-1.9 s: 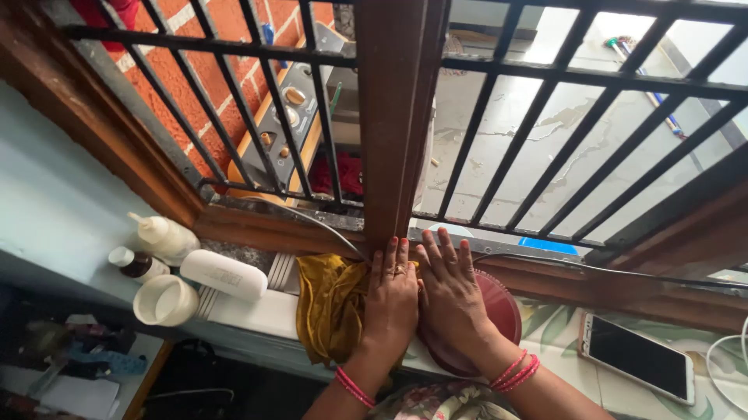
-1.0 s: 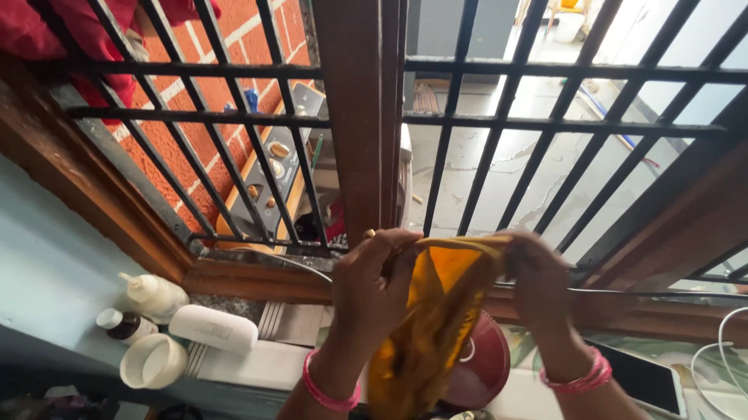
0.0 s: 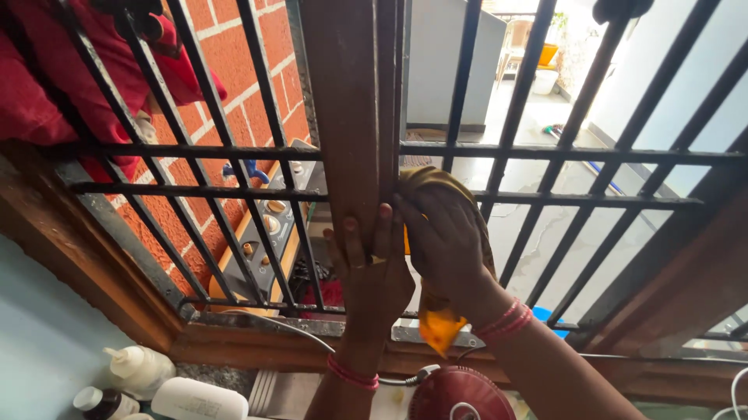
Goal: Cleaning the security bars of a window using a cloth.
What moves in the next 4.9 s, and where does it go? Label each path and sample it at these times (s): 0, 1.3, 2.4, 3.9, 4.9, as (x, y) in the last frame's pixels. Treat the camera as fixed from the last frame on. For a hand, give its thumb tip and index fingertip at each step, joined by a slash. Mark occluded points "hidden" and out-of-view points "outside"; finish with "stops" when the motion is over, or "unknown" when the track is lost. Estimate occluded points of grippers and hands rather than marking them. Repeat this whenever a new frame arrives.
mustard yellow cloth: (442, 251) (387, 230) (362, 285) (332, 246) (358, 287)
left hand: (392, 247)/(395, 215) (363, 331)/(328, 266) (328, 252)/(339, 225) (327, 255)/(326, 229) (346, 297)/(340, 272)
right hand: (411, 226)/(399, 199) (341, 232)/(353, 193) (381, 247)/(392, 202) (340, 239)/(385, 195) (369, 296)/(391, 277)

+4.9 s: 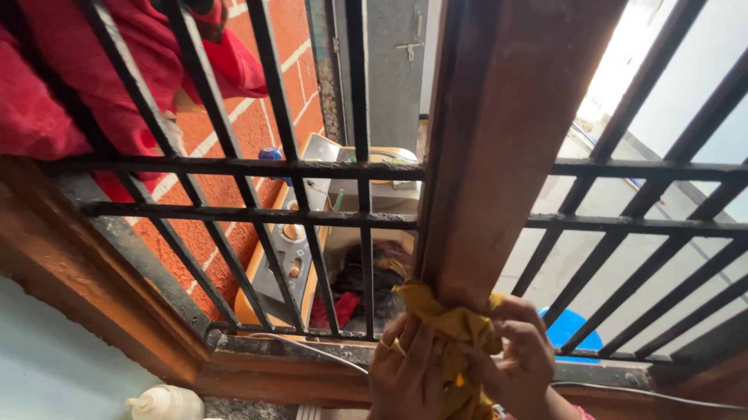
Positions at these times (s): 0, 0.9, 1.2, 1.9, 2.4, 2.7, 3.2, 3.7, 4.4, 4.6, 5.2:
mustard yellow cloth: (456, 338) (450, 374) (457, 379) (456, 409) (459, 384) (449, 409) (459, 382) (458, 402) (463, 394) (449, 405) (463, 386)
left hand: (432, 346)/(429, 317) (470, 398)/(455, 356) (444, 395)/(445, 357) (442, 413)/(458, 381) (467, 380)/(467, 344) (425, 394)/(405, 348) (393, 357)/(391, 341) (437, 386)/(427, 342) (443, 374)/(425, 324) (422, 392)/(422, 351) (454, 353)/(432, 316)
right hand: (466, 347)/(496, 324) (468, 370)/(483, 358) (468, 371)/(480, 357) (473, 388)/(479, 374) (486, 360)/(493, 340) (479, 377)/(487, 367) (477, 379)/(490, 351) (465, 380)/(477, 367) (475, 357)/(483, 346) (466, 369)/(482, 370) (482, 360)/(489, 343)

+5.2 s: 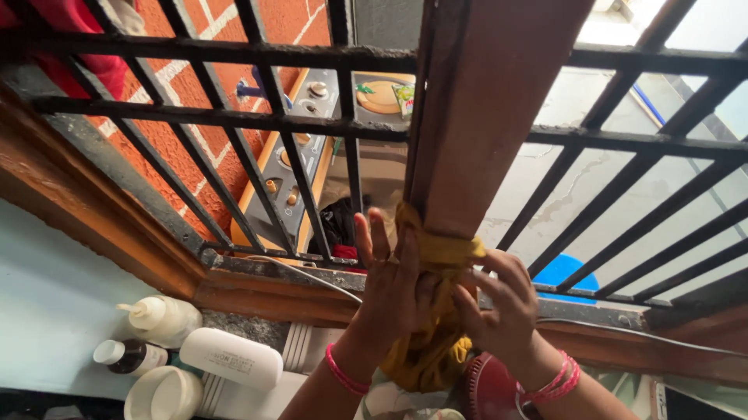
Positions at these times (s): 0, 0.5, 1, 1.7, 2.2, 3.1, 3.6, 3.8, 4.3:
mustard yellow cloth: (435, 303) (424, 330) (423, 336) (430, 305) (426, 325) (428, 321) (427, 336) (425, 335) (427, 285)
left hand: (430, 272)/(407, 232) (412, 316)/(400, 276) (392, 314)/(397, 288) (424, 282)/(394, 233) (399, 317)/(391, 274) (418, 318)/(400, 272) (415, 335)/(395, 285) (412, 337)/(396, 294) (420, 333)/(396, 268)
right hand: (459, 280)/(468, 263) (442, 311)/(438, 286) (450, 309)/(446, 303) (457, 280)/(454, 265) (449, 285)/(439, 277) (445, 301)/(443, 298) (441, 285)/(431, 304) (442, 308)/(435, 303) (472, 279)/(477, 256)

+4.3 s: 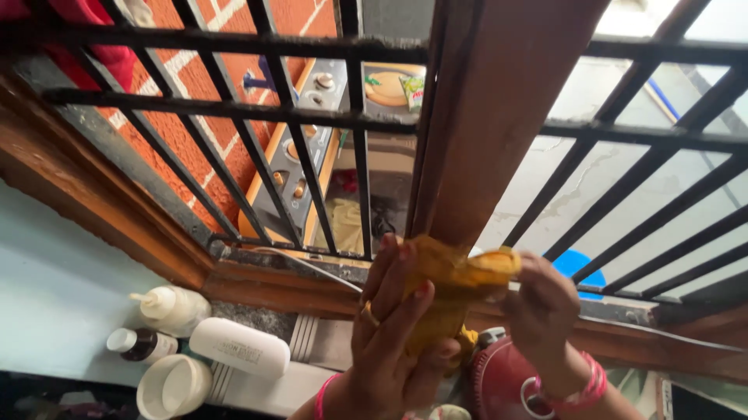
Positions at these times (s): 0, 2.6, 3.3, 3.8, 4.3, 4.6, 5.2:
mustard yellow cloth: (450, 292) (455, 321) (458, 294) (454, 299) (500, 303) (478, 307) (496, 293)
right hand: (493, 286)/(500, 263) (445, 334)/(452, 287) (436, 303)/(461, 246) (435, 301)/(458, 251) (469, 273)/(480, 225) (466, 277)/(483, 222) (468, 278)/(495, 218)

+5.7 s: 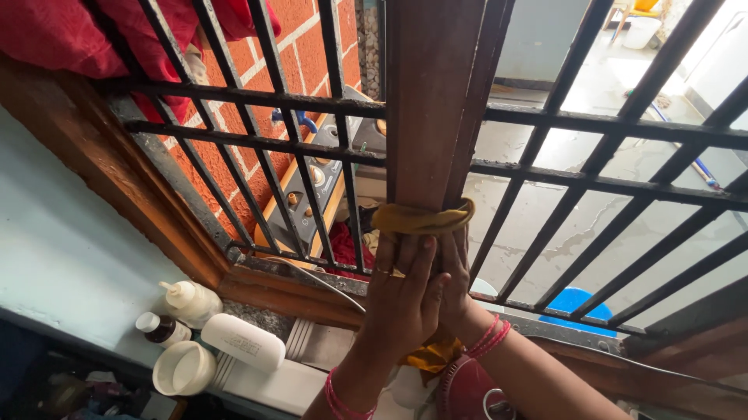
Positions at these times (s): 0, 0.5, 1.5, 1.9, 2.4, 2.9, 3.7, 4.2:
mustard yellow cloth: (425, 268) (428, 247) (424, 284) (428, 301) (434, 322) (435, 327) (443, 304) (440, 287)
left hand: (442, 277)/(428, 236) (428, 237)/(421, 198) (408, 297)/(407, 271) (399, 325)/(399, 295) (404, 344)/(396, 314) (406, 353)/(401, 322) (436, 353)/(441, 330) (436, 353)/(444, 345)
right hand: (431, 259)/(435, 216) (433, 245)/(449, 210) (417, 295)/(442, 254) (416, 347)/(429, 295) (429, 364)/(428, 337) (434, 364)/(430, 348) (457, 325)/(459, 280) (444, 311)/(446, 297)

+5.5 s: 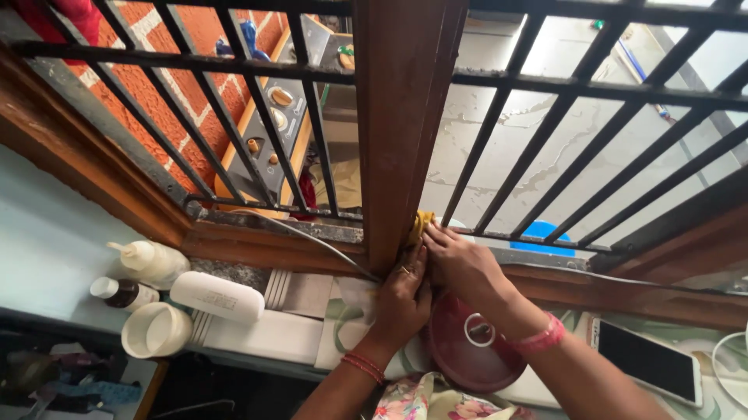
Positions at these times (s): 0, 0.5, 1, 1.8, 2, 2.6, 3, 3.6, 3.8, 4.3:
mustard yellow cloth: (421, 230) (450, 198) (440, 223) (491, 248) (489, 238) (512, 249) (469, 236) (464, 230) stops
left hand: (423, 281)/(424, 245) (449, 229)/(444, 182) (430, 248)/(438, 211) (455, 254)/(462, 235) (473, 257)/(476, 235) (471, 239)/(474, 229) (473, 250)/(477, 212) (462, 251)/(467, 213) (458, 260)/(464, 219) (470, 262)/(462, 246)
right hand: (444, 257)/(428, 235) (462, 226)/(471, 188) (460, 259)/(450, 232) (546, 252)/(560, 223) (521, 249)/(526, 231) (561, 251)/(575, 229) (493, 253)/(492, 225) (498, 249)/(491, 218) (500, 256)/(491, 226) (499, 258)/(491, 225)

